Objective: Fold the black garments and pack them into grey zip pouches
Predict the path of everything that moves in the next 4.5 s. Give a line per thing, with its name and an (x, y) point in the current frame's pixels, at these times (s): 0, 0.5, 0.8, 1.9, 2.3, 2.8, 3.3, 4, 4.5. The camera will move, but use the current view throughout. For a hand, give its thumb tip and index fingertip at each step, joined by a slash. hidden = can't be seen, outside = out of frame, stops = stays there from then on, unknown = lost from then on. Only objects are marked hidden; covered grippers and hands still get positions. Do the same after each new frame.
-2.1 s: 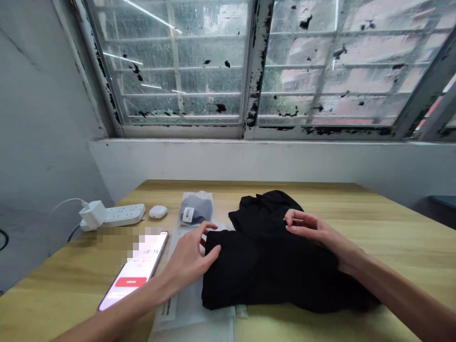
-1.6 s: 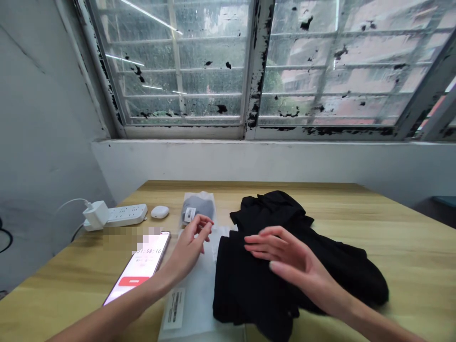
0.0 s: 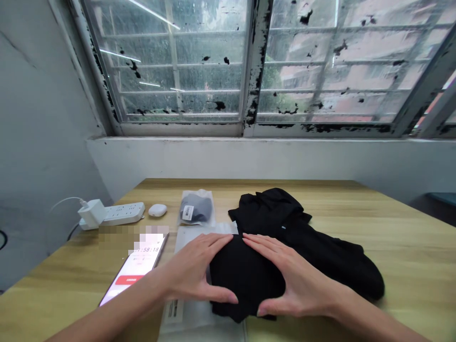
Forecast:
small black garment: (244, 277) (243, 278) (245, 278) (250, 275) (251, 271) (266, 229) (264, 231) (254, 256) (251, 255)
translucent grey zip pouch: (200, 283) (200, 283) (200, 283) (200, 283) (200, 283) (200, 283) (205, 278) (196, 283) (213, 287)
left hand: (239, 307)/(238, 242) (238, 324)/(243, 249) (229, 319)/(243, 259) (229, 306)/(238, 264) (233, 299)/(239, 253) (218, 256)/(229, 251) (216, 256)/(220, 266) (210, 246)/(217, 259) (212, 251)/(220, 263)
right hand: (256, 319)/(238, 241) (260, 290)/(236, 252) (262, 289)/(239, 255) (264, 304)/(246, 260) (258, 297)/(246, 261) (269, 239)/(270, 224) (265, 237)/(266, 224) (264, 255)/(260, 249) (255, 246)/(259, 252)

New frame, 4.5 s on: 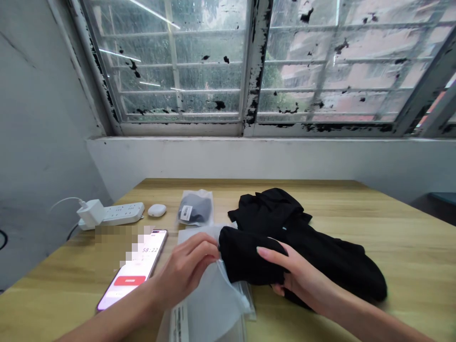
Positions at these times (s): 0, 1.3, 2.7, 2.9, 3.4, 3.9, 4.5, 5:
small black garment: (251, 256) (250, 266) (243, 271) (245, 265) (238, 272) (246, 279) (254, 251) (251, 258)
translucent grey zip pouch: (209, 293) (210, 288) (213, 296) (213, 296) (206, 296) (213, 291) (241, 272) (235, 273)
left hand: (211, 252)/(219, 264) (218, 269)/(227, 281) (213, 263)/(222, 275) (214, 262)/(221, 274) (205, 251)/(213, 262) (207, 241)/(210, 249) (211, 253)/(210, 261) (212, 246)/(208, 256)
right hand: (255, 247)/(259, 253) (238, 283)/(253, 252) (259, 276)/(246, 263) (265, 265)/(257, 251) (269, 276)/(254, 263) (268, 249)/(275, 257) (277, 236)/(284, 247) (274, 282)/(261, 258)

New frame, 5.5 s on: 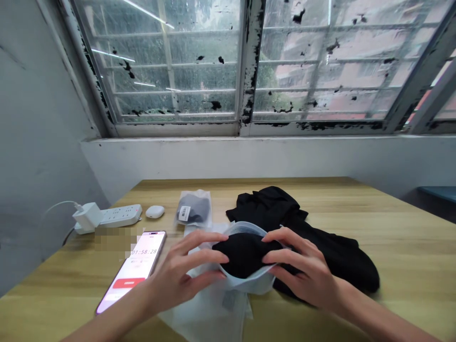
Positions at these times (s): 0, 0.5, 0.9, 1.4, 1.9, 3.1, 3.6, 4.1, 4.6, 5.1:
small black garment: (246, 255) (245, 253) (242, 253) (241, 252) (241, 250) (240, 249) (240, 251) (230, 250) (226, 253) (227, 254)
translucent grey zip pouch: (241, 271) (240, 270) (239, 270) (240, 268) (241, 268) (242, 268) (238, 268) (227, 269) (224, 270) (224, 270)
left hand: (222, 270)/(228, 264) (221, 267)/(226, 253) (218, 262)/(222, 260) (223, 260)/(221, 261) (202, 245)/(208, 240) (200, 239)/(201, 245) (200, 241)/(201, 248) (198, 242)/(200, 248) (200, 241)/(201, 247) (201, 243)/(204, 249)
right hand: (267, 259)/(264, 264) (266, 259)/(266, 256) (266, 258)/(272, 267) (258, 258)/(267, 263) (260, 256)/(269, 253) (262, 255)/(269, 261) (256, 267)/(253, 241) (223, 258)/(217, 254) (223, 249)/(213, 256) (220, 250)/(213, 257)

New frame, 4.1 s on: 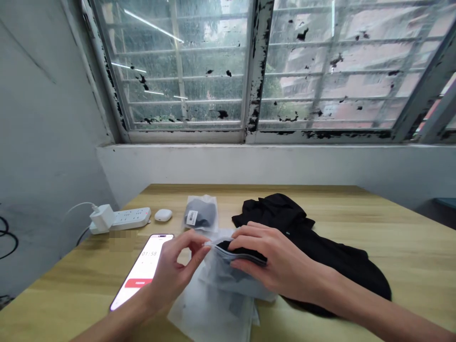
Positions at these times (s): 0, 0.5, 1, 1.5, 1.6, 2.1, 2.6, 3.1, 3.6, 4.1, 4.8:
right hand: (231, 262)/(226, 257) (232, 252)/(222, 258) (230, 253)/(222, 259) (231, 251)/(224, 262) (230, 252)/(223, 261) (232, 248)/(226, 259) (230, 258)/(231, 255) (232, 251)/(226, 263) (229, 252)/(224, 259) (234, 261)/(233, 263) (258, 278)/(255, 259)

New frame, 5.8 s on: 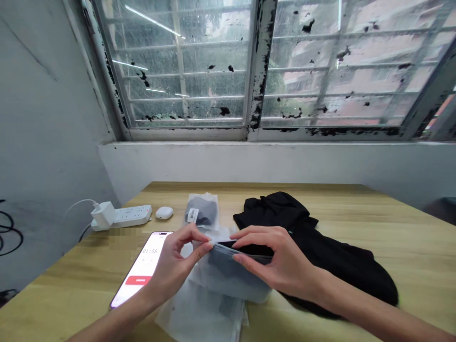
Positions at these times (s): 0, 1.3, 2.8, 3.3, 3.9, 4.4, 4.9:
small black garment: (241, 255) (235, 269) (232, 264) (236, 269) (236, 265) (235, 267) (233, 262)
left hand: (212, 240)/(206, 248) (221, 250)/(216, 259) (207, 242)/(207, 251) (214, 249)/(212, 259) (208, 242)/(206, 257) (201, 246)/(204, 259) (200, 241)/(200, 255)
right hand: (236, 256)/(230, 254) (230, 251)/(228, 267) (243, 245)/(241, 256) (232, 250)/(234, 259) (247, 245)/(248, 257) (262, 248)/(259, 262) (272, 245)/(274, 257)

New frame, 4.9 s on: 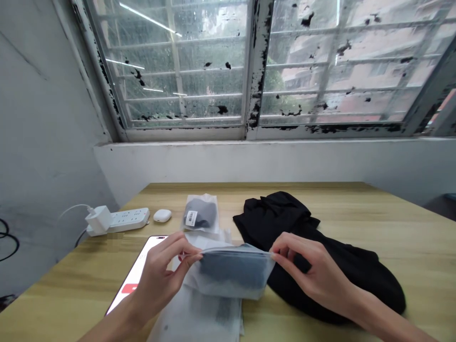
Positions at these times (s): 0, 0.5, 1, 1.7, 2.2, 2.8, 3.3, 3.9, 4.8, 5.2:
small black garment: (233, 270) (234, 271) (238, 270) (242, 263) (254, 232) (255, 233) (255, 232) (242, 216) (228, 210) (224, 209)
translucent grey zip pouch: (231, 271) (232, 272) (236, 270) (239, 263) (253, 234) (254, 234) (255, 234) (242, 215) (227, 208) (223, 207)
stack of empty zip pouches: (200, 309) (200, 309) (200, 309) (200, 309) (203, 292) (207, 292) stops
left hand: (197, 248)/(198, 263) (198, 251)/(202, 261) (199, 255)/(203, 264) (195, 249)/(183, 243) (208, 293)/(213, 249) (211, 279)/(202, 248) (207, 269)/(203, 245) (211, 283)/(210, 249) (184, 238)/(180, 245) (181, 241)/(180, 240)
right hand: (273, 251)/(276, 263) (274, 250)/(272, 260) (290, 254)/(274, 264) (266, 251)/(266, 259) (279, 233)/(279, 239) (278, 233)/(281, 239) (277, 233)/(282, 238) (259, 217)/(263, 225) (243, 231)/(234, 224) (237, 239)/(229, 231)

